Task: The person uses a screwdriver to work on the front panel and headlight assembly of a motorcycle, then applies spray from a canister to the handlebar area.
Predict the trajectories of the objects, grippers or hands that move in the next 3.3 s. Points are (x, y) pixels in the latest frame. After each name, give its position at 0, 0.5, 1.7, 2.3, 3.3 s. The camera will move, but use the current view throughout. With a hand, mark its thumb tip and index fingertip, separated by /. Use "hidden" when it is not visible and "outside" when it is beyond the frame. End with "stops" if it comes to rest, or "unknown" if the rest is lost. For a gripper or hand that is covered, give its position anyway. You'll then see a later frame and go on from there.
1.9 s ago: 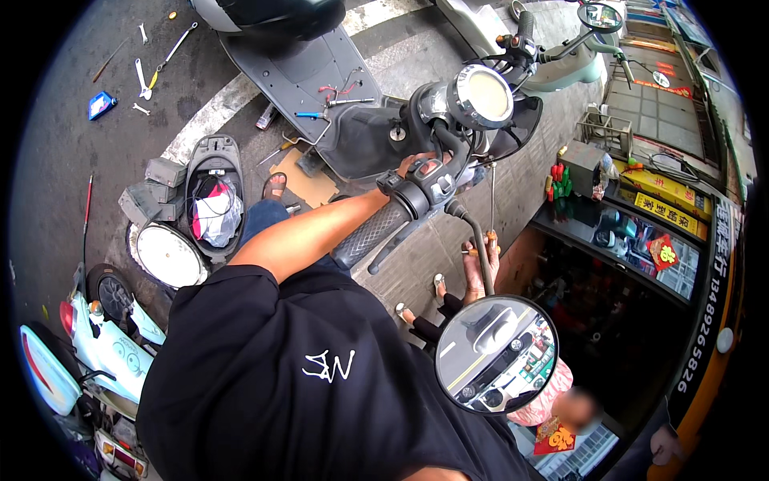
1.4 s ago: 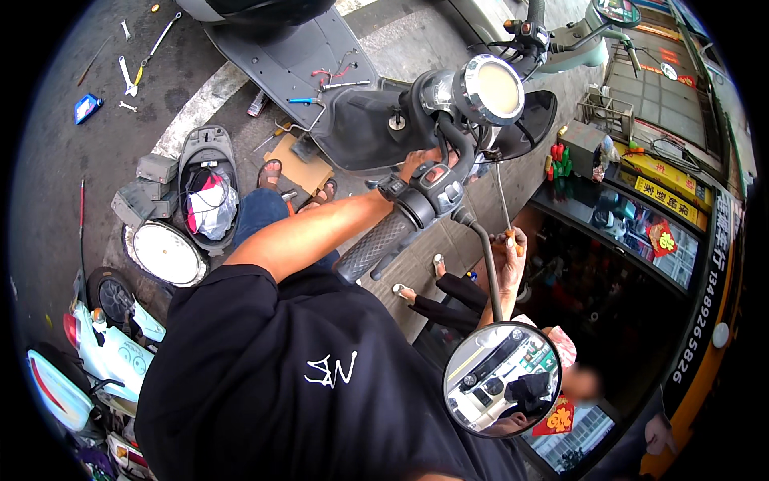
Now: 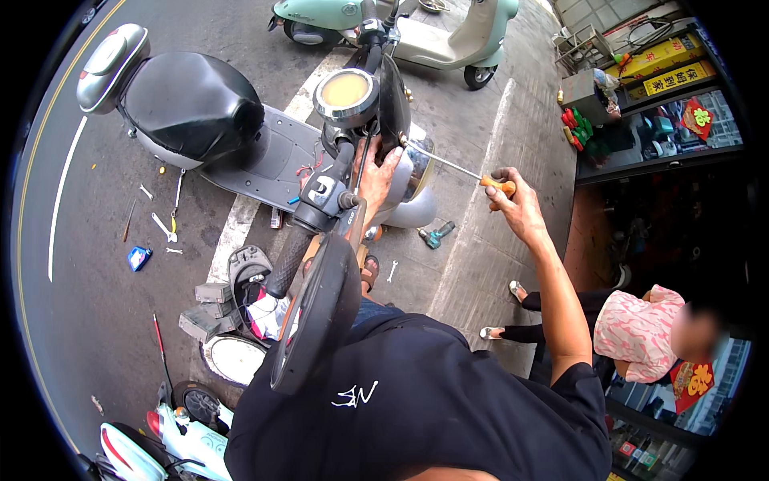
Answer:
right hand: (489, 183)/(494, 175) (483, 222)/(501, 191) (478, 218)/(498, 183) (501, 205)/(514, 177) (515, 189)/(503, 187)

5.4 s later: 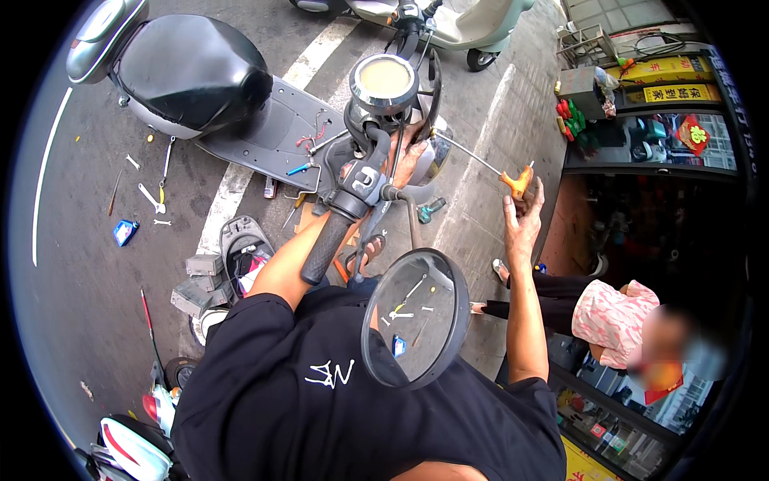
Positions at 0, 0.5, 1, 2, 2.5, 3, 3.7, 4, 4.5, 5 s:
orange T-handle screwdriver: (493, 168) (482, 170) (472, 171) stops
right hand: (506, 198)/(528, 181) (503, 200)/(516, 183) (488, 190)/(497, 182) (482, 192)/(488, 181) (480, 195)/(487, 183) (491, 181)/(481, 183) (497, 203)/(486, 183) (503, 180)/(498, 169) (504, 184)/(486, 185) (503, 182)/(489, 174)

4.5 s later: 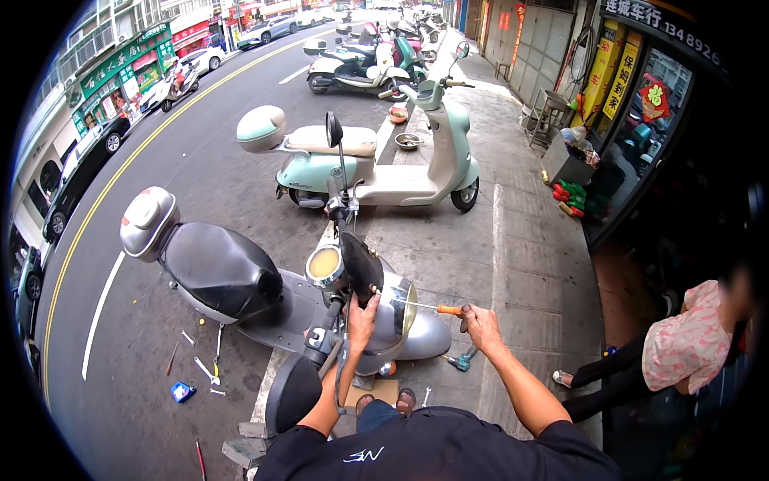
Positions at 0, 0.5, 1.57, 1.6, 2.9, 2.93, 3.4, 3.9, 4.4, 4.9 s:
right hand: (462, 305)/(459, 314) (465, 304)/(455, 303) (455, 322)/(463, 298) (456, 322)/(462, 303) (456, 325)/(459, 301) (458, 324)/(460, 301) (456, 300)/(461, 307) (459, 300)/(458, 305) (447, 315)/(454, 302) (444, 341)/(439, 310)

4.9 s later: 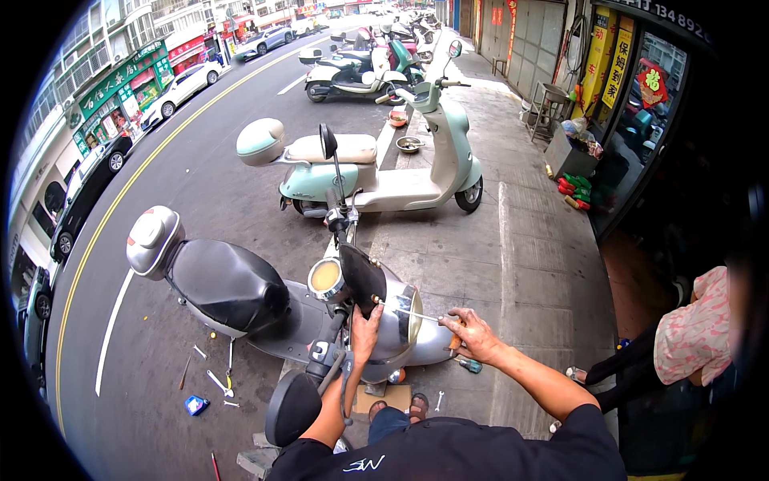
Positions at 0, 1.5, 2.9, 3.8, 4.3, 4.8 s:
orange T-handle screwdriver: (430, 319) (418, 318) (451, 321) (473, 317) (506, 333) (590, 327)
left hand: (381, 307)/(372, 301) (380, 307)/(367, 301) (377, 321)/(371, 302) (383, 321)/(379, 302) (375, 333)/(373, 316) (384, 382)/(387, 380)
right hand: (450, 348)/(444, 318) (441, 331)/(438, 316) (453, 319)/(458, 324) (475, 319)/(472, 322) (510, 339)/(517, 333) (574, 334)/(579, 325)

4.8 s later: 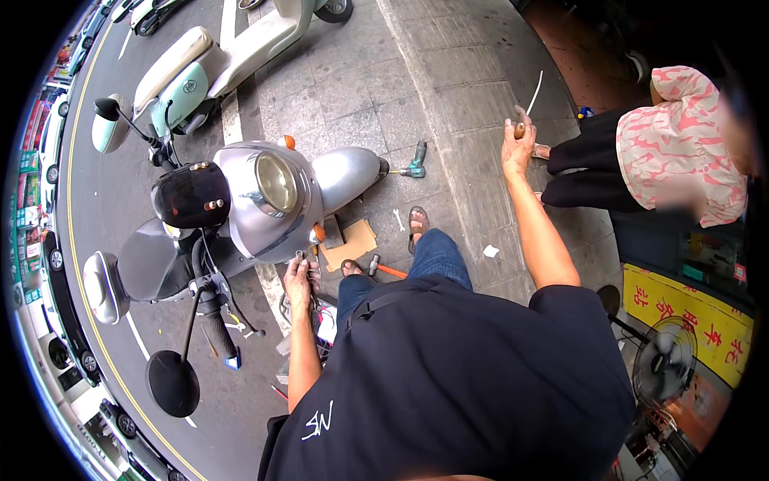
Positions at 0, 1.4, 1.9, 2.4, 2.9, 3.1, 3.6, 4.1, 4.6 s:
orange T-handle screwdriver: (530, 106) (423, 285) (430, 243) (439, 217) (422, 221) stops
curved metal ring wrench: (299, 256) (421, 259) (435, 233) (439, 219) (419, 240) stops
left hand: (303, 263)/(306, 257) (386, 300)/(394, 290) (417, 285)/(416, 279) (424, 383)/(424, 380) (365, 393)/(365, 388) (354, 391)/(354, 385) (351, 370)/(354, 366) (346, 323)/(347, 316) (390, 322)/(391, 316)
right hand: (502, 124)/(506, 112) (401, 313)/(408, 305) (444, 260)/(448, 256) (453, 233)/(454, 220) (415, 306)/(418, 293) (421, 314)/(424, 302) (521, 287)/(523, 288) (501, 308)/(502, 307) (436, 321)/(441, 315)

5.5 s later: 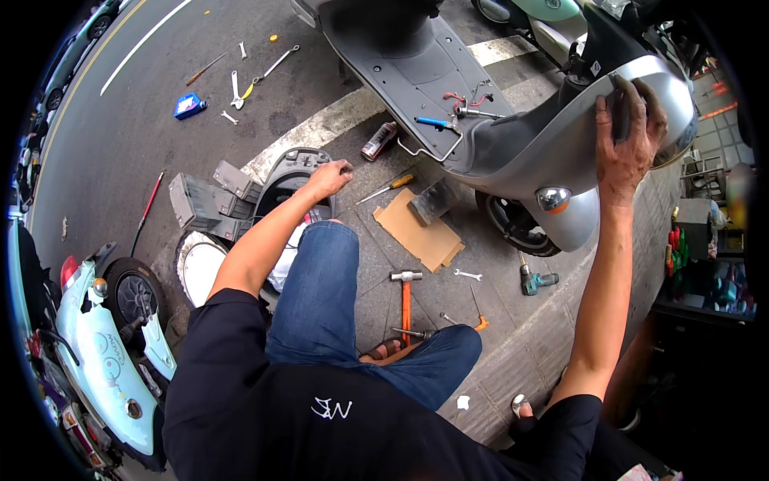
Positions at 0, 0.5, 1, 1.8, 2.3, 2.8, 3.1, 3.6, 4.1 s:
bunch of metal socket tools, blue-handled tool and red wires: (448, 121) (448, 121) (448, 121) (457, 124) (426, 142) (397, 249) stops
left hand: (352, 177)/(351, 169) (341, 198)/(340, 192) (353, 159)/(351, 153) (465, 114)/(459, 105) (414, 148)/(413, 143) (405, 255)/(398, 242) (407, 191)/(398, 172) (447, 128)/(443, 97) (492, 117)/(499, 93)
right hand: (604, 101)/(623, 81) (604, 119)/(624, 109) (612, 112)/(631, 103) (607, 68)/(613, 77) (603, 64)/(610, 56) (600, 58)/(607, 59) (604, 65)/(610, 68) (610, 72)/(613, 78) (647, 106)/(643, 90)

